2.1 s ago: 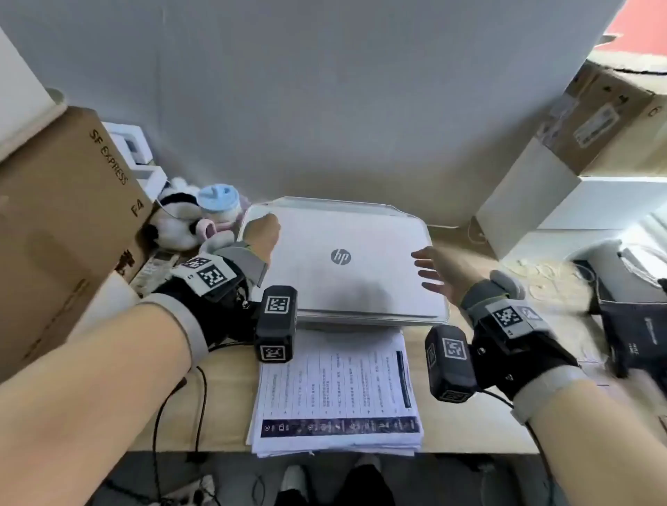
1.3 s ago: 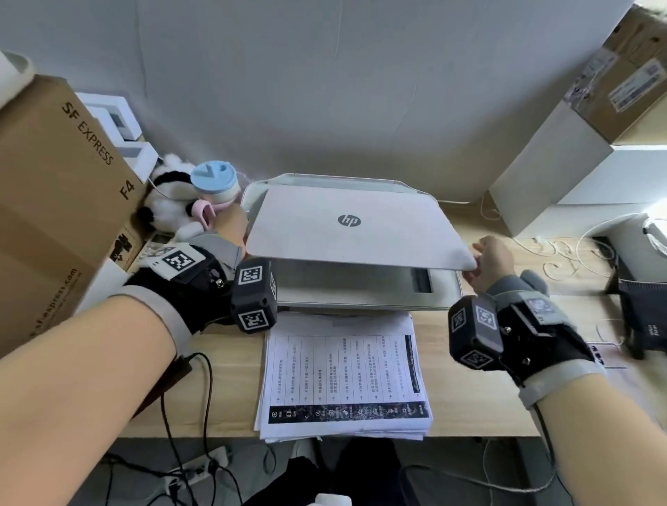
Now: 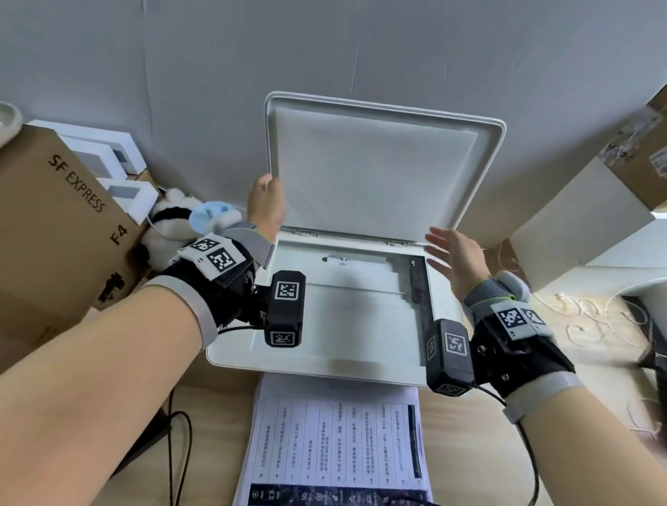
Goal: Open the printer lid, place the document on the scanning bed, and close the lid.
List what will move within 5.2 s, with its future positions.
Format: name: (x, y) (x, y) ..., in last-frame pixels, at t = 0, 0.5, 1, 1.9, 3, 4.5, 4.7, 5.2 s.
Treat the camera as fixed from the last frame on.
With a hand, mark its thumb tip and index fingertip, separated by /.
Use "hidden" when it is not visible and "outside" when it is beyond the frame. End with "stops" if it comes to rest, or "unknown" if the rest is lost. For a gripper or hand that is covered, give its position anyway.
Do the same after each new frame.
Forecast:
white HP printer lid: (377, 170) (375, 171) (375, 171) (375, 171) (375, 171) (375, 171) (376, 171) (360, 263)
printed sheet with black stripe: (336, 442) (336, 442) (336, 442) (329, 438) (346, 312) stops
left hand: (280, 182)/(289, 184) (313, 336)/(320, 362) (254, 422)/(249, 426) (248, 418)/(240, 416) (268, 304)/(279, 303) (268, 181)/(258, 159) (261, 154)/(267, 139) (261, 248)/(258, 249)
right hand: (442, 232)/(428, 227) (394, 343)/(382, 355) (418, 441)/(409, 437) (411, 452)/(407, 454) (436, 345)/(429, 346) (473, 206)/(467, 197) (484, 176)/(474, 173) (477, 275)/(471, 273)

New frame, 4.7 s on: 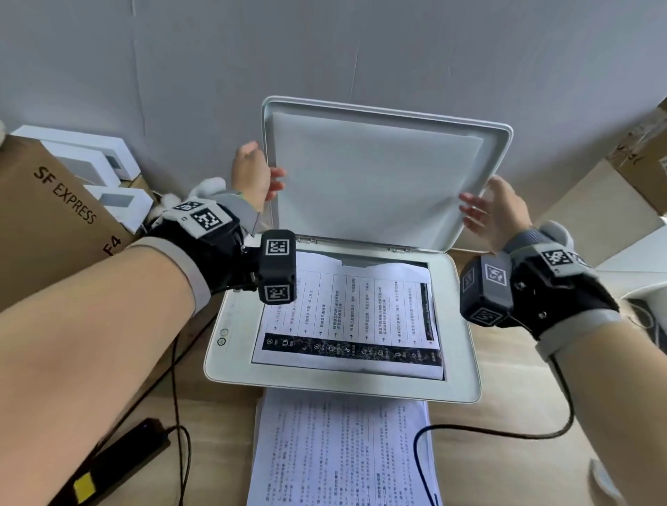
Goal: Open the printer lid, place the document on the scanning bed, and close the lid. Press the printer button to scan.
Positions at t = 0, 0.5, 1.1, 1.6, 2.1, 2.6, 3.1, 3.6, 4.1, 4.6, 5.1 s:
white HP printer lid: (377, 175) (362, 270) (355, 304) stops
left hand: (259, 161)/(265, 144) (259, 258)/(256, 258) (261, 317)/(254, 306) (236, 300)/(224, 299) (231, 307)/(228, 325) (228, 300)/(225, 318) (214, 319)/(217, 329) (209, 324)/(211, 332) (210, 323)/(212, 329) (210, 323)/(216, 332) (209, 325)/(213, 349)
right hand: (490, 182)/(479, 179) (482, 284)/(476, 281) (458, 335)/(462, 341) (473, 339)/(469, 344) (476, 336)/(459, 342) (478, 339)/(463, 348) (475, 369)/(461, 356) (473, 379)/(463, 361) (474, 380)/(464, 358) stops

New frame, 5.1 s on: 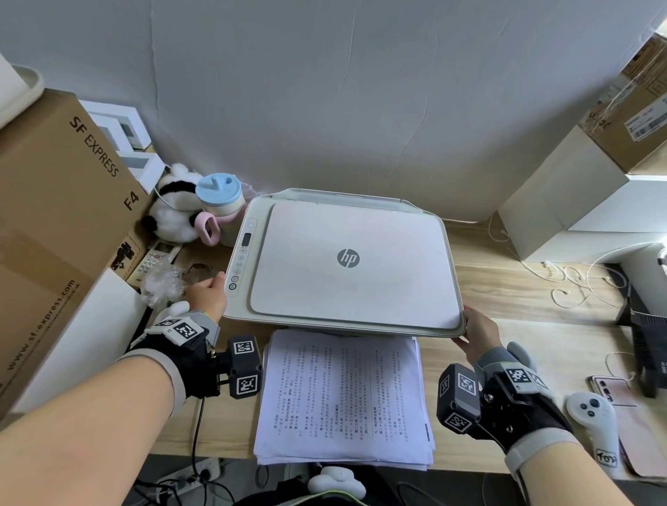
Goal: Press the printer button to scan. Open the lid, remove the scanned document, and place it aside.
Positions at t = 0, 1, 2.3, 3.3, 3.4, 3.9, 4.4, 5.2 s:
white HP printer lid: (352, 260) (352, 260) (374, 139) stops
printed sheet with black stripe: hidden hidden (350, 190) (350, 234) (353, 240) (382, 275) (506, 287) (488, 305)
left hand: (221, 274)/(225, 292) (221, 265)/(232, 276) (262, 113)/(272, 107) (281, 240)/(283, 237) (276, 252)/(283, 244) (307, 260)/(318, 251) (315, 241)/(324, 240) (300, 238)/(311, 235)
right hand: (462, 320)/(451, 300) (470, 306)/(459, 286) (479, 142)/(472, 138) (429, 252)/(428, 248) (431, 259)/(431, 253) (452, 261)/(443, 277) (523, 341)/(523, 343) (515, 362)/(512, 368)

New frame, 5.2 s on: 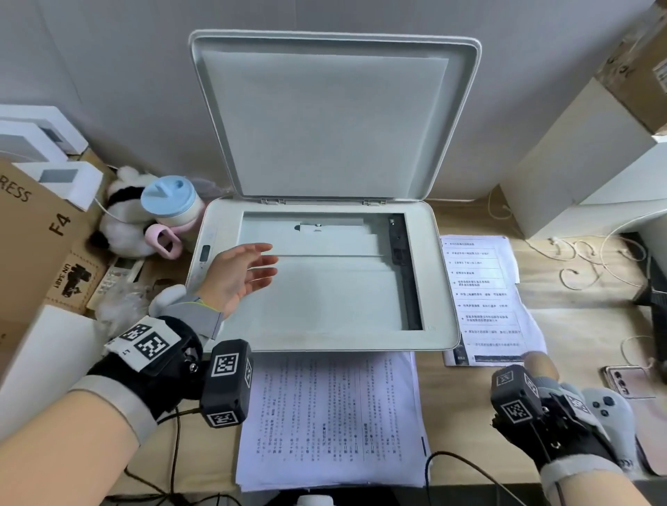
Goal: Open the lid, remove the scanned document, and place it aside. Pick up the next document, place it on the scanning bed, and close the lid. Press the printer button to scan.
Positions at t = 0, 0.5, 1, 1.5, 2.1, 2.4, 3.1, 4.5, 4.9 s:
white HP printer lid: (333, 120) (333, 120) (333, 120) (333, 120) (333, 120) (333, 120) (333, 120) (337, 142) (328, 250)
printed sheet with dense text: (330, 415) (330, 415) (330, 415) (324, 411) (323, 423) (332, 369) (326, 281) (320, 273) (320, 273)
left hand: (260, 251)/(272, 247) (267, 357)/(279, 379) (244, 402)/(242, 401) (239, 397)/(234, 396) (231, 406)/(239, 393) (244, 364)/(252, 347) (240, 260)/(240, 266) (182, 136)/(199, 145) (219, 250)/(218, 247)
right hand: (519, 363)/(516, 367) (430, 396)/(417, 398) (414, 400)/(406, 404) (419, 401)/(412, 397) (396, 406)/(397, 400) (423, 367)/(414, 372) (410, 268)/(410, 273) (484, 128)/(459, 142) (450, 257)/(444, 258)

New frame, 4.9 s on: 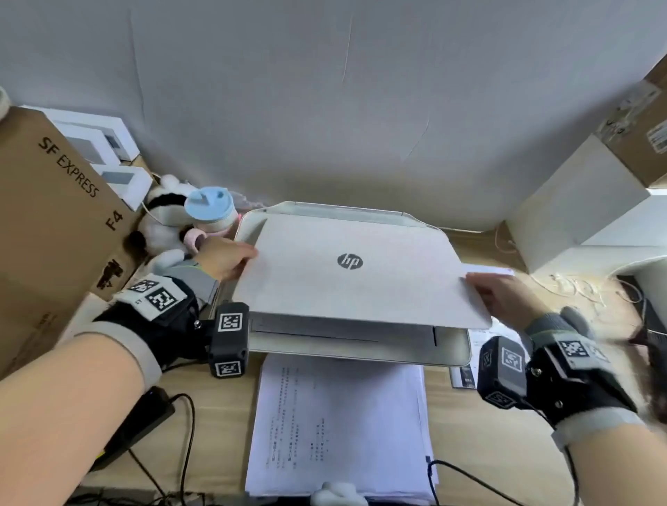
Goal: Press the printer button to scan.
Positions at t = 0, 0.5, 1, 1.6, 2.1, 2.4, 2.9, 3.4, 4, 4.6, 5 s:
white HP printer lid: (353, 264) (350, 281) stops
left hand: (256, 255)/(255, 252) (252, 274)/(256, 270) (225, 279)/(228, 292) (209, 281)/(219, 302) (213, 295)/(217, 303) stops
right hand: (465, 279)/(459, 280) (464, 294)/(458, 295) (461, 306)/(452, 310) (465, 314)/(455, 317) (468, 337)/(460, 342) stops

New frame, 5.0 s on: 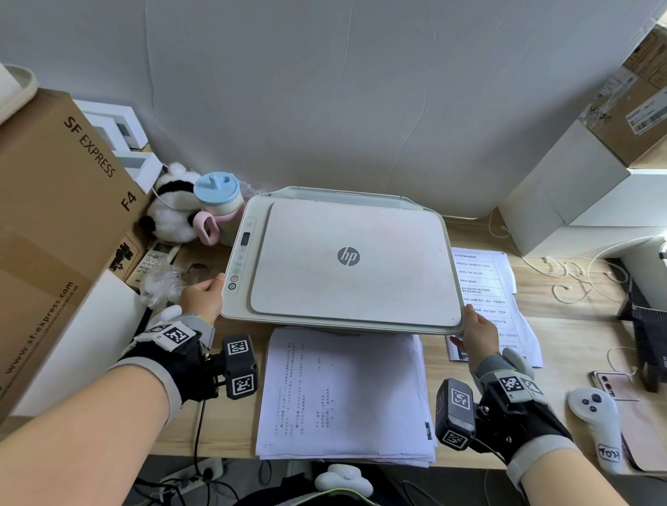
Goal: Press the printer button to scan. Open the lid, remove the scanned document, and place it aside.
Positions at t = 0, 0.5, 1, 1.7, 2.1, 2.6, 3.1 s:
white HP printer lid: (352, 258) (352, 258) (352, 258) (370, 186) (372, 137) stops
left hand: (221, 273)/(223, 281) (221, 273)/(223, 282) (221, 261)/(229, 253) (230, 165)/(242, 162) (247, 100)/(268, 95) (251, 144)/(263, 144) (255, 144)/(278, 164)
right hand: (467, 307)/(453, 312) (468, 307)/(454, 311) (462, 305)/(457, 292) (517, 192)/(494, 193) (487, 132)/(473, 132) (459, 160)/(444, 162) (453, 164)/(439, 167)

